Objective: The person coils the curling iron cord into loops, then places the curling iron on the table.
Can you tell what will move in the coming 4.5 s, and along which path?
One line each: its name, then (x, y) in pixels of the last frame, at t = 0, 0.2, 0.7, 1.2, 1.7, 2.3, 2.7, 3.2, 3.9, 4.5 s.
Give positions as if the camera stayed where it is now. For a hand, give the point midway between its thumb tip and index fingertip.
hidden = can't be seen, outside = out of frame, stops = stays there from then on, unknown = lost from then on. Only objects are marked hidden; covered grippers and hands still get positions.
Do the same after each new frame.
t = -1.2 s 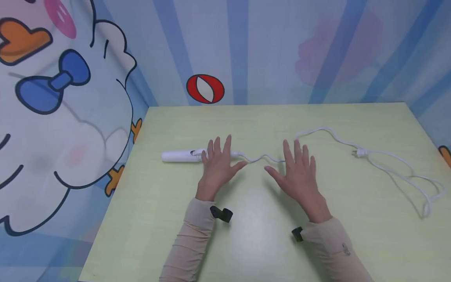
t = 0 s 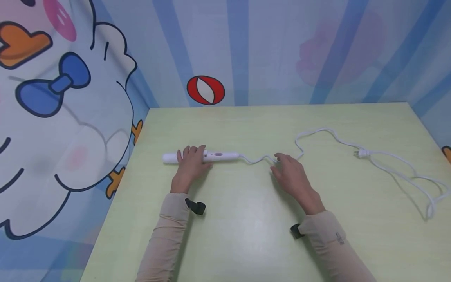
white curling iron: (201, 157) (201, 158) (201, 158) (203, 153) (209, 147) (222, 153) (226, 159) (226, 162) (225, 159) (227, 149)
white power cord with plug: (345, 143) (345, 143) (346, 144) (347, 145) (348, 145) (349, 146) (350, 147) (349, 149) (349, 154) (349, 156)
left hand: (210, 154) (209, 155) (207, 155) (207, 151) (215, 147) (226, 154) (230, 160) (231, 163) (230, 160) (231, 150)
right hand: (270, 159) (270, 160) (273, 162) (274, 159) (274, 158) (273, 155) (271, 149) (265, 146) (261, 149) (261, 150)

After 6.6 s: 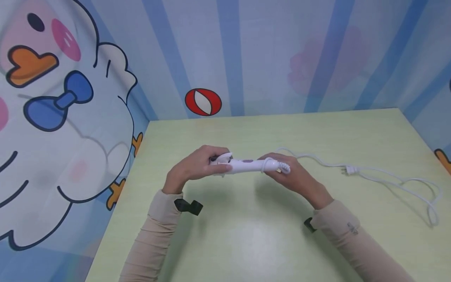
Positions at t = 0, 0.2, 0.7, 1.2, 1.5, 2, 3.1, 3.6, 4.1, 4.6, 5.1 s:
white curling iron: (227, 166) (228, 167) (229, 179) (228, 178) (223, 176) (219, 170) (217, 152) (220, 150) (226, 155) (238, 165) (240, 169)
white power cord with plug: (345, 166) (345, 166) (366, 174) (383, 181) (383, 182) (386, 187) (381, 192) (381, 192) (382, 192) (390, 193) (399, 195)
left hand: (230, 164) (229, 167) (232, 178) (233, 179) (230, 176) (227, 166) (222, 150) (226, 147) (233, 154) (245, 164) (245, 171)
right hand: (258, 166) (259, 167) (270, 152) (269, 150) (266, 156) (263, 161) (253, 162) (255, 161) (261, 158) (271, 152) (273, 150)

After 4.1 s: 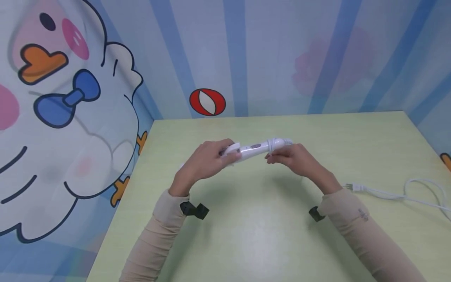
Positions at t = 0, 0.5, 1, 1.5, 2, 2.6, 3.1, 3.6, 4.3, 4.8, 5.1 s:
white curling iron: (230, 155) (241, 164) (243, 169) (241, 161) (239, 149) (236, 142) (237, 143) (240, 143) (242, 146) (246, 151) (244, 153)
white power cord with plug: (386, 195) (394, 196) (404, 198) (405, 199) (402, 200) (392, 199) (389, 199) (388, 199) (386, 198) (387, 194) (385, 192)
left hand: (236, 154) (248, 164) (248, 171) (246, 162) (244, 150) (239, 142) (240, 142) (244, 141) (245, 146) (248, 152) (248, 154)
right hand: (264, 159) (274, 153) (277, 151) (275, 148) (271, 145) (266, 146) (265, 152) (266, 151) (274, 151) (274, 146) (272, 148)

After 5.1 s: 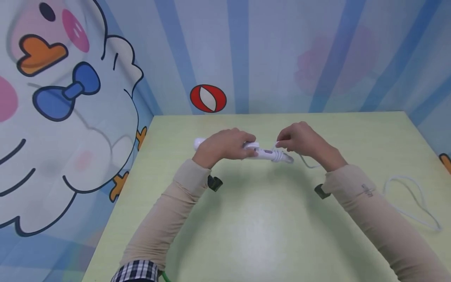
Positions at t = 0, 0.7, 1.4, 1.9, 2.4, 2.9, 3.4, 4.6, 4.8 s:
white curling iron: (245, 150) (241, 142) (242, 134) (244, 139) (245, 145) (246, 154) (246, 151) (247, 136) (247, 136)
white power cord with plug: (385, 192) (370, 186) (362, 185) (359, 183) (310, 172) (309, 171) (304, 169) (326, 170) (324, 170)
left hand: (249, 152) (247, 140) (245, 133) (247, 137) (248, 145) (249, 153) (251, 149) (249, 134) (251, 135)
right hand: (273, 146) (269, 141) (266, 145) (270, 143) (276, 142) (274, 143) (271, 144) (266, 139) (267, 140)

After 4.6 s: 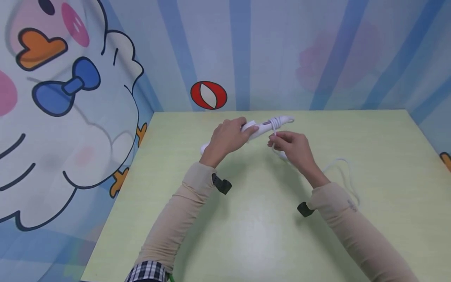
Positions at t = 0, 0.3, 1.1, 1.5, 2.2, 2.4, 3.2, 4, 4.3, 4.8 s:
white curling iron: (247, 133) (247, 134) (247, 142) (246, 149) (247, 156) (246, 154) (246, 139) (249, 137) (251, 140) (252, 143)
white power cord with plug: (326, 168) (324, 169) (311, 178) (309, 176) (310, 176) (308, 177) (284, 203) (282, 210) (281, 213) (287, 215)
left hand: (249, 132) (251, 133) (247, 141) (246, 148) (252, 156) (252, 153) (249, 137) (251, 135) (253, 138) (253, 140)

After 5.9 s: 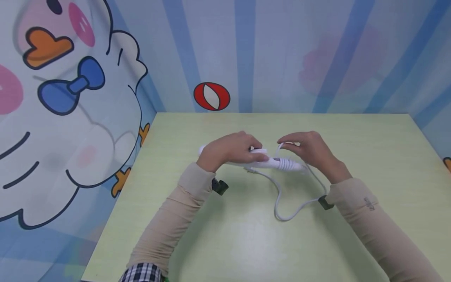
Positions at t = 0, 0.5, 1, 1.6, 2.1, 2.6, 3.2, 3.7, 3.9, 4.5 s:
white curling iron: (254, 160) (252, 157) (252, 148) (252, 140) (255, 141) (258, 146) (259, 157) (258, 164) (256, 163) (249, 160)
white power cord with plug: (297, 211) (290, 217) (286, 218) (283, 219) (280, 219) (271, 206) (267, 189) (269, 186) (269, 185) (271, 176)
left hand: (256, 158) (257, 154) (255, 145) (252, 138) (256, 139) (258, 143) (256, 154) (262, 162) (262, 161) (254, 157)
right hand: (276, 144) (274, 146) (272, 147) (270, 147) (271, 145) (276, 146) (276, 147) (276, 148) (276, 149) (273, 153)

